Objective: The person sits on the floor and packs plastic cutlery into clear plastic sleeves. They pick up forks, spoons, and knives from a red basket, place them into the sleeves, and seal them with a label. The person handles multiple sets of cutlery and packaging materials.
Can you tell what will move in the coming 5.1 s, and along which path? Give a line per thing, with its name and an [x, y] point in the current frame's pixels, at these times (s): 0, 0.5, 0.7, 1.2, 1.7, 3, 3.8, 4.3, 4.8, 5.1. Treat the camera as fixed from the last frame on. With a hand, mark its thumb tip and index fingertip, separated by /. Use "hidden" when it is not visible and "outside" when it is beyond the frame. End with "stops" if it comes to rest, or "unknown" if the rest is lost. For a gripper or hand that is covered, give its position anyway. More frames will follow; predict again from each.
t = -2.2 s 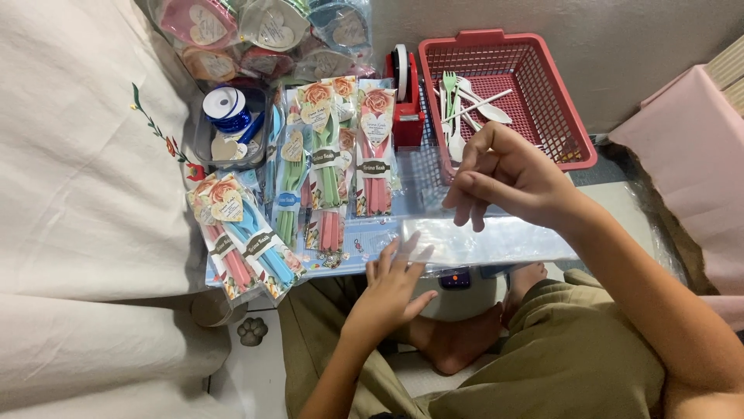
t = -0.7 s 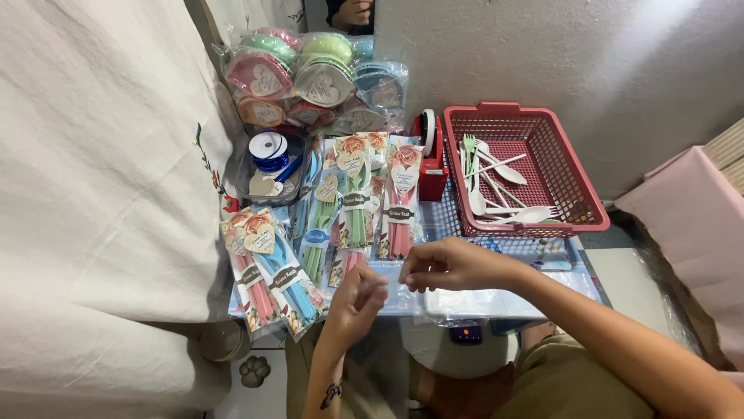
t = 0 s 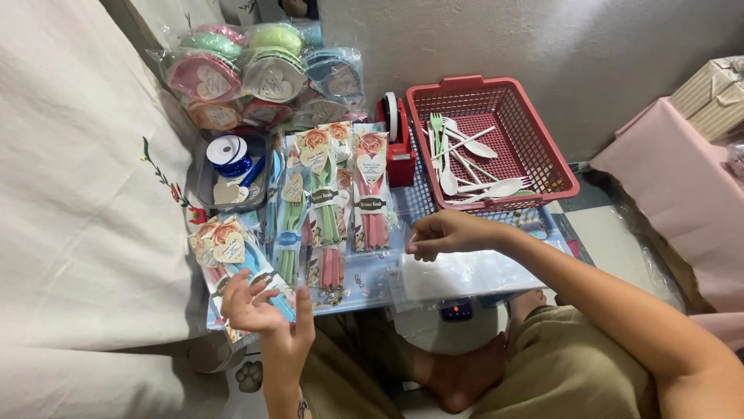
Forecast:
clear plastic sleeve: [402, 274] [403, 293] [417, 301] [404, 294] [408, 297] [287, 151] [364, 224] [325, 217] [343, 251] [342, 256]
blue floral backing card: [494, 220] [494, 220] [494, 220] [494, 220] [480, 231] [517, 174] [482, 228] [462, 258] [440, 249] [439, 258]
left hand: [303, 290]/[255, 286] [382, 311]/[414, 289] [409, 305]/[414, 307] [401, 303]/[401, 319] [413, 302]/[414, 313] [294, 168]/[308, 186] [366, 221]/[372, 231] [327, 223]/[333, 230] [361, 251]/[368, 256] [367, 252]/[372, 258]
right hand: [411, 252]/[415, 256] [421, 297]/[421, 298] [442, 308]/[438, 305] [497, 238]/[457, 229] [505, 234]/[469, 224] [535, 139]/[501, 175] [475, 223]/[451, 222] [462, 310]/[472, 274] [431, 293]/[455, 263] [428, 295]/[444, 268]

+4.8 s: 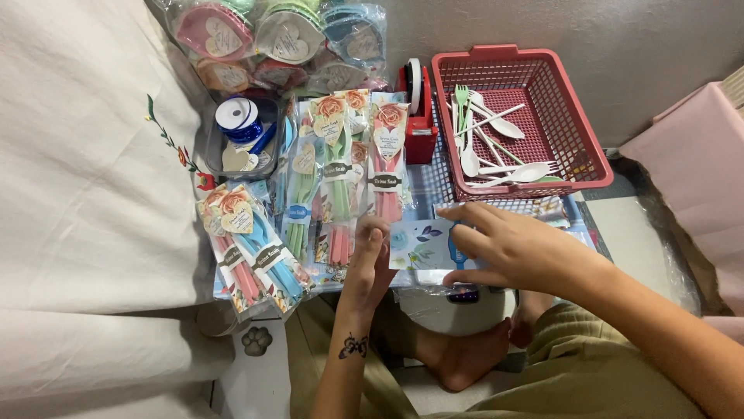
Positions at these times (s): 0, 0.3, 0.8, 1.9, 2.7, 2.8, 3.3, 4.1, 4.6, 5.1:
clear plastic sleeve: [355, 230] [354, 236] [344, 241] [351, 250] [356, 249] [353, 243] [353, 247] [368, 248] [357, 271] [393, 240]
blue floral backing card: [471, 244] [466, 251] [476, 256] [471, 245] [449, 245] [428, 240] [410, 241] [369, 247] [358, 271] [389, 240]
left hand: [373, 232]/[380, 237] [380, 233]/[384, 241] [374, 235]/[373, 244] [382, 245]/[388, 233] [410, 254]/[417, 254] [389, 251]/[394, 247] [381, 268]/[371, 250] [400, 247]/[394, 248] [458, 255]/[440, 283] [325, 247]/[353, 235]
right hand: [446, 282]/[475, 253] [441, 284]/[460, 256] [460, 288]/[473, 267] [453, 270]/[451, 248] [437, 282]/[441, 239] [456, 269]/[455, 233] [464, 261]/[452, 233] [454, 247]/[446, 239] [440, 244]/[435, 216] [456, 224]/[445, 217]

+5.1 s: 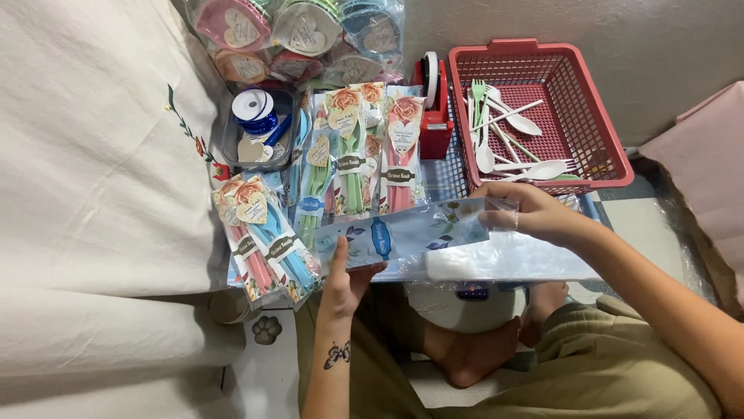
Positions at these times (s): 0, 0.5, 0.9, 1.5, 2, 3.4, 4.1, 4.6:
clear plastic sleeve: [407, 233] [410, 241] [384, 231] [385, 223] [381, 222] [417, 230] [392, 220] [395, 223]
blue floral backing card: [402, 233] [408, 242] [384, 231] [385, 223] [381, 222] [417, 230] [392, 220] [395, 223]
white plastic spoon: [509, 116] [509, 116] [509, 116] [505, 112] [594, 100] [444, 219] [427, 218] [415, 225]
left hand: [337, 238]/[366, 227] [351, 239]/[377, 236] [338, 237]/[359, 226] [348, 237]/[366, 224] [344, 240]/[364, 235] [374, 244]/[422, 253] [356, 240]/[382, 237] [361, 253]/[379, 236]
right hand: [472, 218]/[460, 212] [463, 229]/[474, 230] [532, 150]/[535, 161] [531, 133]/[524, 128] [661, 85]/[654, 82] [514, 190]/[500, 180] [526, 200]/[492, 187] [512, 196]/[475, 196]

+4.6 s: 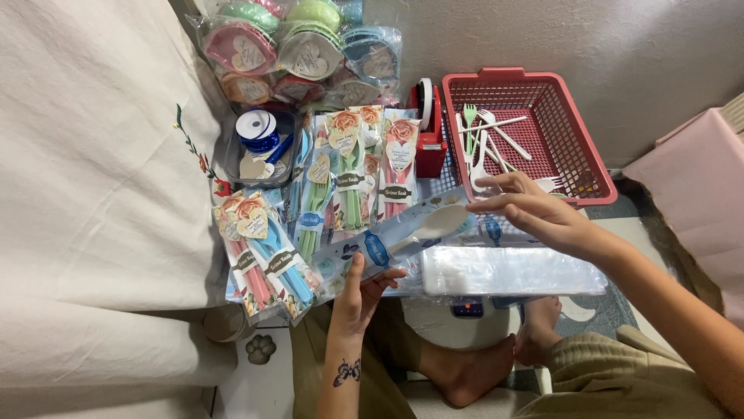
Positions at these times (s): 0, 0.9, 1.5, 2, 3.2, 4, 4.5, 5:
clear plastic sleeve: [393, 237] [384, 233] [391, 229] [395, 228] [383, 232] [416, 236] [415, 240] [423, 246]
blue floral backing card: [393, 237] [384, 233] [391, 229] [395, 228] [383, 232] [414, 236] [413, 240] [422, 246]
white plastic spoon: [414, 237] [375, 244] [384, 241] [388, 237] [376, 238] [414, 246] [411, 250] [420, 256]
white plastic fork: [506, 136] [506, 136] [506, 136] [500, 134] [528, 167] [478, 217] [464, 225] [446, 239]
left hand: [360, 267]/[377, 251] [347, 250]/[373, 244] [360, 245]/[387, 241] [365, 242]/[390, 240] [352, 248]/[378, 242] [385, 250]/[410, 280] [388, 253]/[413, 272] [391, 252]/[420, 262]
right hand: [505, 210]/[470, 211] [528, 135]/[523, 134] [499, 147]/[485, 141] [507, 161]/[514, 149] [571, 179]/[545, 170] [517, 206]/[528, 193] [505, 214]/[515, 209] [494, 224]/[496, 222]

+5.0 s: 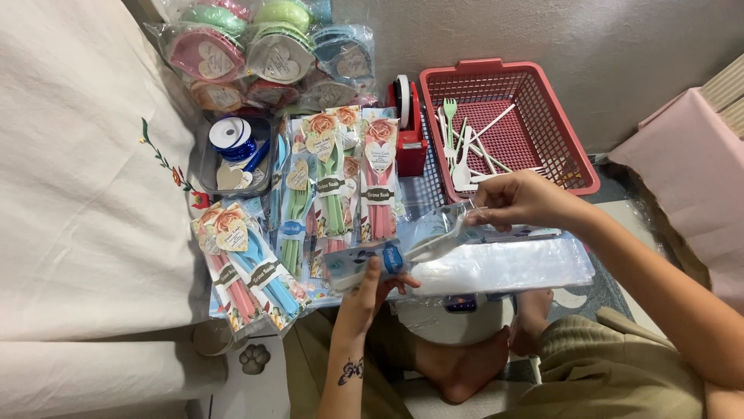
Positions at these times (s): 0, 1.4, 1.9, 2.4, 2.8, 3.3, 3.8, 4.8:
clear plastic sleeve: [405, 249] [395, 260] [391, 248] [397, 248] [398, 253] [399, 252] [399, 252] [388, 249]
blue floral backing card: [403, 249] [393, 260] [391, 248] [397, 248] [398, 253] [399, 252] [399, 252] [388, 249]
white plastic spoon: [401, 260] [388, 269] [379, 257] [387, 257] [389, 260] [389, 260] [389, 260] [380, 256]
white plastic fork: [416, 249] [393, 266] [382, 253] [390, 253] [391, 256] [392, 256] [392, 256] [383, 253]
pair of white chopsticks: [489, 126] [489, 126] [489, 126] [493, 120] [509, 100] [489, 145] [537, 81] [516, 227]
left hand: [371, 258]/[403, 265] [360, 261]/[392, 271] [348, 252]/[376, 254] [357, 251]/[384, 256] [361, 254]/[385, 261] [359, 256]/[387, 261] [361, 254]/[386, 261] [346, 256]/[367, 255]
right hand: [474, 223]/[476, 220] [450, 255]/[434, 238] [516, 168]/[510, 164] [516, 129]/[485, 124] [488, 100]/[486, 100] [485, 155]/[491, 152] [526, 59]/[533, 66] [475, 225]/[486, 249]

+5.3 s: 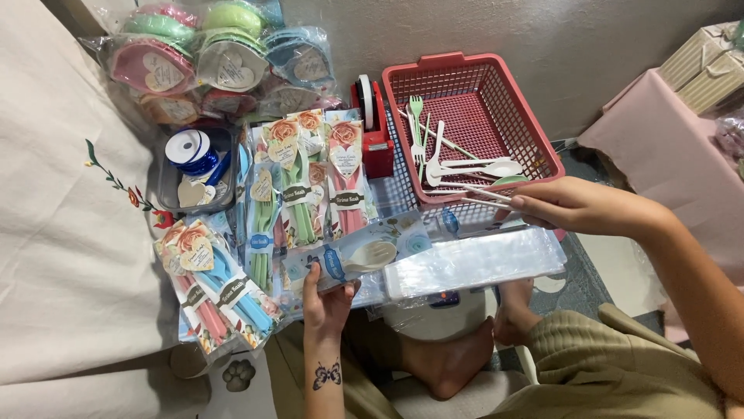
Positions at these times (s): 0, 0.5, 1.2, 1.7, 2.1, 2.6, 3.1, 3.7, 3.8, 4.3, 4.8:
clear plastic sleeve: [358, 254] [364, 262] [374, 260] [373, 260] [369, 257] [372, 255] [371, 253] [373, 254] [376, 254] stops
blue floral backing card: [358, 254] [364, 262] [371, 260] [373, 260] [369, 257] [372, 255] [371, 253] [373, 254] [376, 254] stops
white plastic spoon: [346, 262] [366, 269] [365, 271] [368, 269] [363, 266] [366, 264] [366, 264] [367, 265] stops
white plastic fork: [349, 260] [368, 266] [367, 268] [370, 266] [365, 263] [368, 261] stops
pair of white chopsticks: [506, 200] [464, 232] [447, 244] [448, 232] [456, 203] [418, 223] [404, 231] [388, 236] [387, 240] [370, 254] [366, 254]
left hand: [313, 263]/[333, 263] [331, 265]/[364, 264] [329, 270]/[361, 263] [335, 266]/[369, 264] [330, 266]/[367, 262] [332, 269]/[359, 258] [334, 266]/[359, 257] [338, 263]/[371, 264] [339, 275]/[358, 260] [339, 270]/[367, 262] [340, 271]/[372, 266]
right hand: [505, 198]/[521, 226] [477, 237]/[474, 230] [470, 238]/[470, 233] [475, 227]/[490, 220] [498, 193]/[489, 184] [454, 209]/[451, 204] [467, 202]/[458, 192] [462, 213]/[440, 205] [460, 215]/[446, 206] [429, 239]/[430, 228] [422, 230]/[422, 223]

